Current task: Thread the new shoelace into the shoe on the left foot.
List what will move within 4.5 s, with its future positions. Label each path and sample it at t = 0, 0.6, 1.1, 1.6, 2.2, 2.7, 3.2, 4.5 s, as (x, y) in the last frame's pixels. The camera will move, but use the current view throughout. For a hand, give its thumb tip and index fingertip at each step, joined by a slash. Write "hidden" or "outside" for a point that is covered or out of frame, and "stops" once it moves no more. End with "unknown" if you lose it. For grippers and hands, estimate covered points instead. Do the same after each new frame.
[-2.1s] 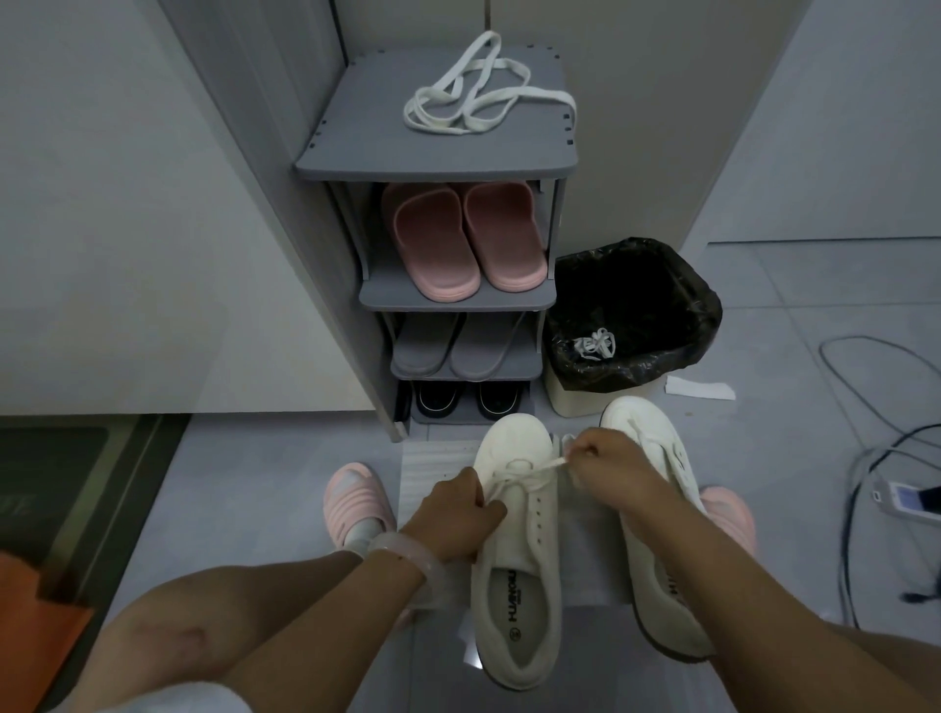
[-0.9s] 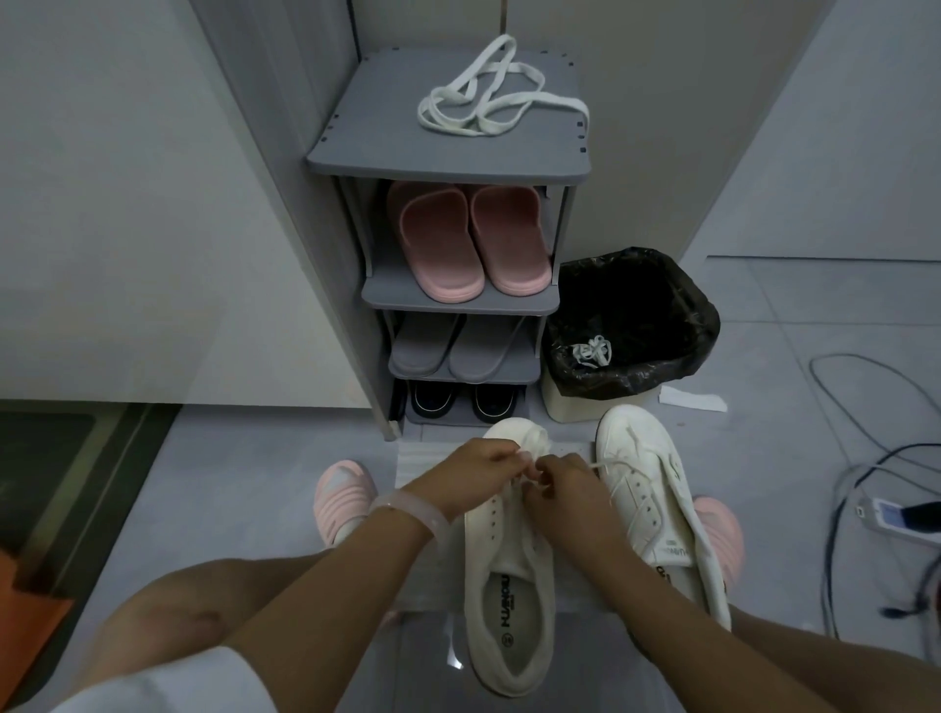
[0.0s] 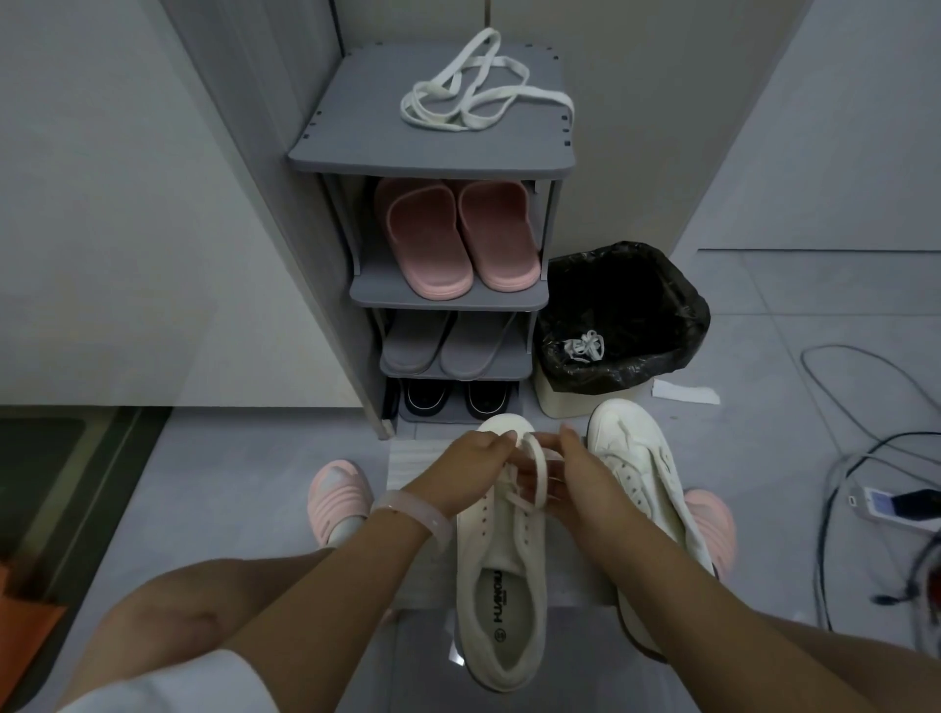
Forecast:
white flat shoelace: (535, 465) (507, 472) (537, 436) (509, 408) (510, 455) (496, 453) stops
left hand: (511, 424)/(535, 452) (386, 361)/(398, 375) (548, 438)/(556, 457) (425, 402)/(428, 422) (460, 410)/(472, 389) (511, 496)/(510, 499) (506, 496)/(511, 491) (503, 487)/(515, 487)
right hand: (545, 426)/(512, 446) (640, 358)/(634, 358) (542, 407)/(524, 409) (684, 346)/(665, 337) (629, 398)/(600, 391) (551, 485)/(548, 487) (540, 483)/(536, 487) (505, 505)/(504, 467)

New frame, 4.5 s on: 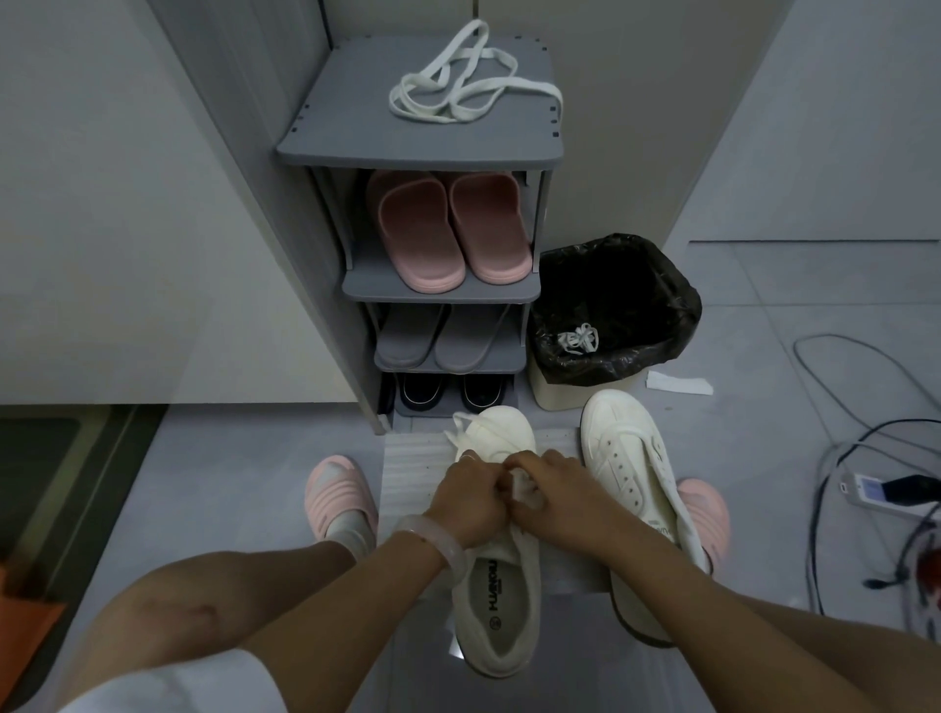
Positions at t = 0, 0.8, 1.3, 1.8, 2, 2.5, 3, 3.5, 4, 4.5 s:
white flat shoelace: (488, 442) (495, 459) (501, 443) (481, 452) (499, 463) (501, 470) (509, 472) (495, 471) (497, 466) (490, 452)
left hand: (498, 478)/(510, 478) (477, 416)/(475, 437) (505, 482)/(506, 469) (392, 398)/(397, 398) (488, 439)/(485, 426) (479, 446)/(479, 451) (501, 474)/(495, 462) (457, 459)/(451, 461) (482, 431)/(476, 437) (438, 359)/(455, 347)
right hand: (500, 495)/(498, 457) (492, 507)/(506, 451) (482, 504)/(530, 432) (508, 503)/(530, 443) (507, 504)/(528, 442) (507, 504)/(523, 443) (500, 500)/(529, 442) (500, 501)/(527, 440) (493, 501)/(503, 434) (524, 439)/(516, 436)

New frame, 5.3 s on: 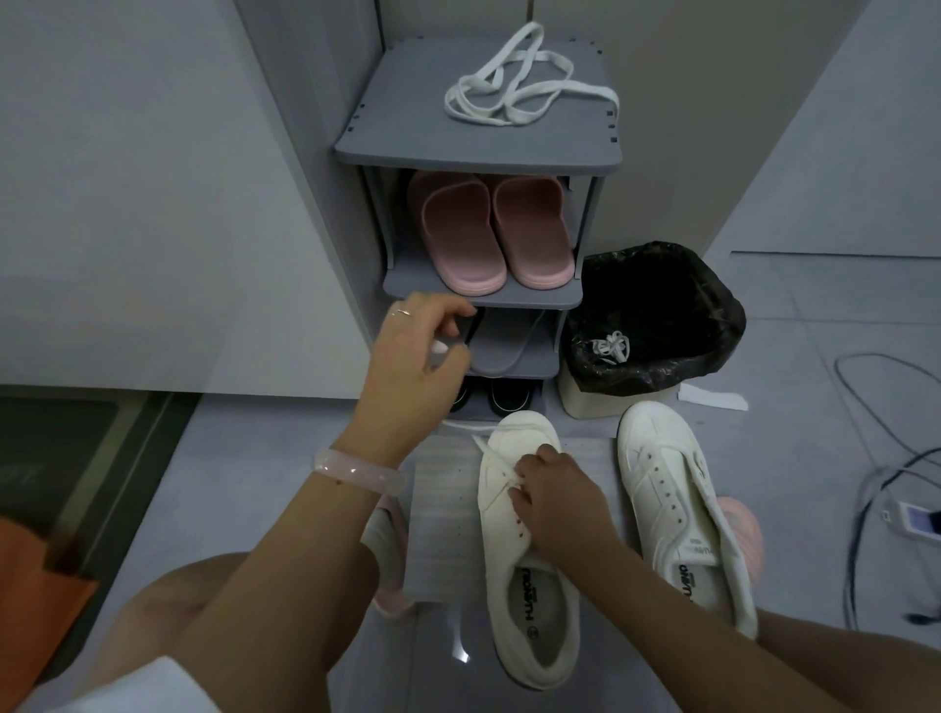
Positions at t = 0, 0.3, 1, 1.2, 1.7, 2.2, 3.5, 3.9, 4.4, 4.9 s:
white flat shoelace: (491, 453) (506, 447) (496, 446) (500, 467) (529, 443) (518, 441) (521, 452) stops
left hand: (455, 341)/(471, 309) (486, 444)/(519, 408) (471, 414)/(499, 455) (511, 400)/(549, 415) (528, 473)/(541, 496) (518, 489)/(507, 516) (488, 488)/(481, 494) (493, 473)/(477, 486) (492, 494)/(489, 486) (537, 499)/(505, 483)
right hand: (511, 467)/(515, 457) (517, 481)/(508, 478) (498, 488)/(488, 482) (461, 508)/(474, 510) (556, 392)/(530, 412) (591, 372)/(563, 378) (531, 493)/(510, 489) (531, 492)/(509, 488) (521, 496)/(499, 483) (525, 496)/(510, 494)

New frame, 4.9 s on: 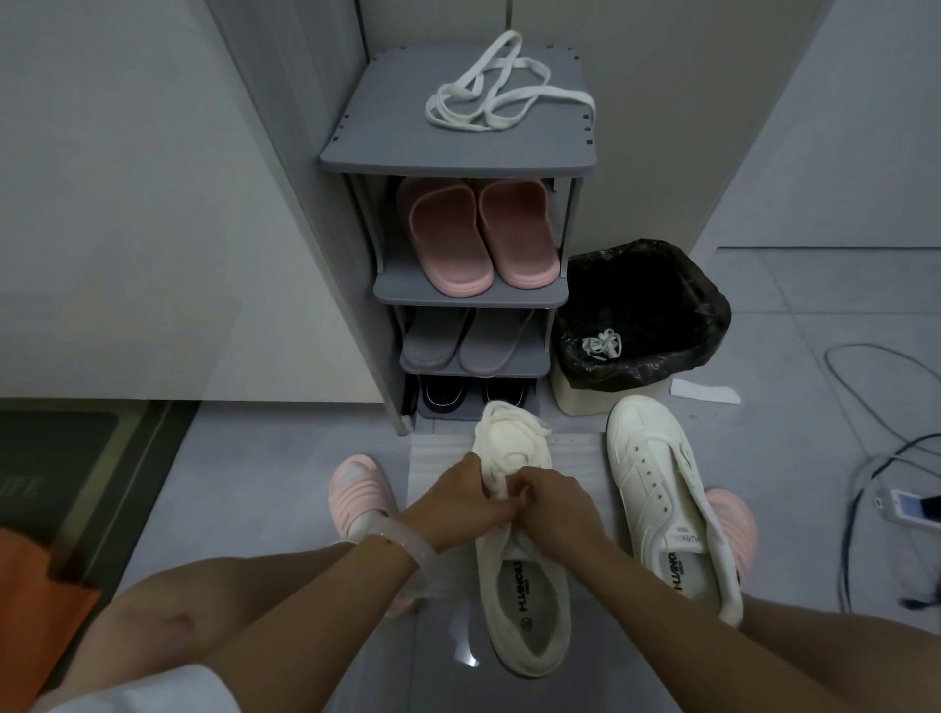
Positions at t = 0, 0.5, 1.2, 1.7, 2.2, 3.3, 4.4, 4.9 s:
white flat shoelace: (512, 444) (533, 460) (531, 468) (512, 465) (513, 468) (528, 474) stops
left hand: (527, 493)/(496, 478) (502, 497)/(494, 459) (497, 500)/(487, 462) (505, 501)/(491, 459) (507, 500)/(499, 456) (507, 500)/(502, 479) (501, 467)/(492, 474) (525, 498)/(502, 497)
right hand: (516, 491)/(502, 489) (623, 425)/(621, 408) (626, 424)/(618, 411) (532, 468)/(522, 449) (536, 465)/(519, 435) (560, 482)/(591, 505) (532, 509)/(542, 506) (542, 486)/(540, 489)

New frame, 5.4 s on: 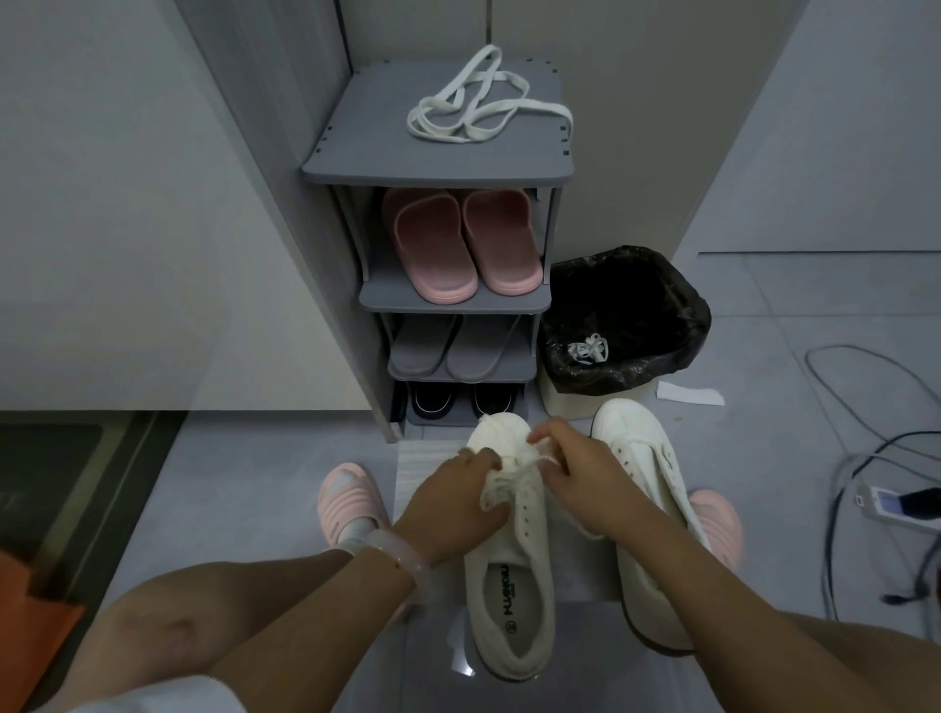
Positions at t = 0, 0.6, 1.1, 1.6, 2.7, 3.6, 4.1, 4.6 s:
white sneaker: (509, 547) (504, 547) (504, 547) (504, 547) (508, 547) (503, 530) (502, 514) (501, 513)
white flat shoelace: (516, 469) (491, 456) (504, 466) (562, 437) (536, 448) (501, 447) (500, 433) (500, 433)
left hand: (513, 498)/(501, 468) (478, 407)/(504, 437) (419, 367)/(439, 376) (569, 464)/(575, 452) (529, 502)/(505, 513) (510, 497)/(513, 476) (509, 481)/(513, 464) (509, 472)/(521, 462)
right hand: (537, 457)/(521, 442) (499, 482)/(493, 473) (560, 386)/(536, 404) (569, 366)/(542, 375) (562, 414)/(565, 422) (544, 481)/(534, 484) (539, 469)/(532, 474) (533, 465)/(530, 461)

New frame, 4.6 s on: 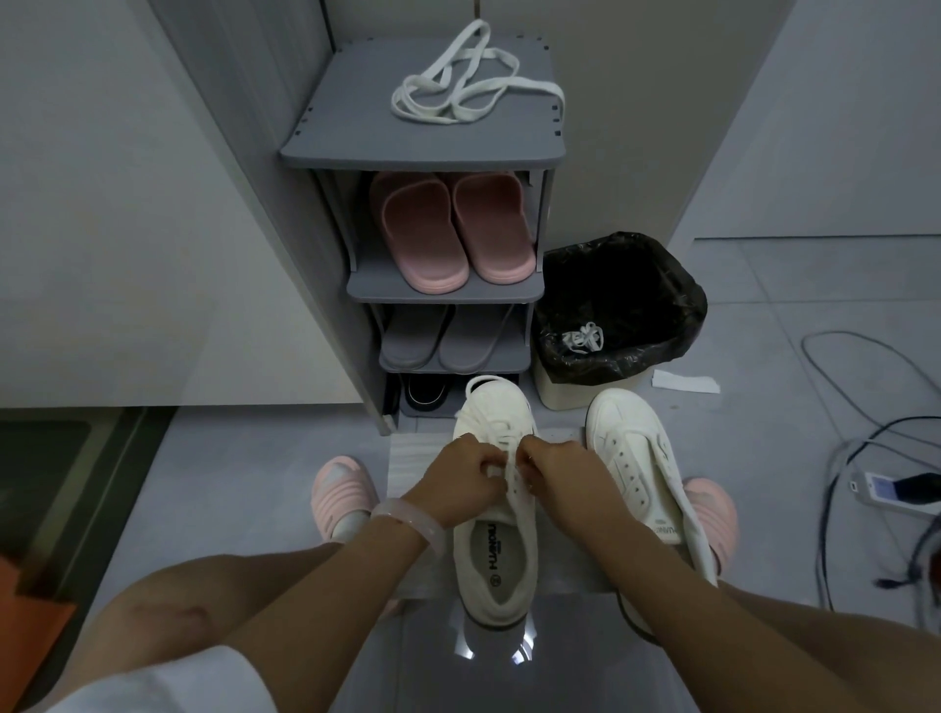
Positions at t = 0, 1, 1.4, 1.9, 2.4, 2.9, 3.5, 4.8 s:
white flat shoelace: (493, 425) (492, 451) (501, 444) (499, 440) (506, 445) (503, 441) (505, 450) (507, 453)
left hand: (502, 465)/(514, 454) (466, 398)/(470, 411) (487, 435)/(492, 440) (503, 453)/(493, 460) (494, 469)/(494, 479) (457, 399)/(456, 406) (500, 441)/(505, 427) (494, 453)/(493, 454)
right hand: (526, 457)/(524, 453) (498, 475)/(497, 447) (499, 480)/(522, 420) (497, 479)/(512, 428) (495, 482)/(516, 428) (503, 486)/(523, 422) (519, 455)/(515, 460) (510, 461)/(518, 462)

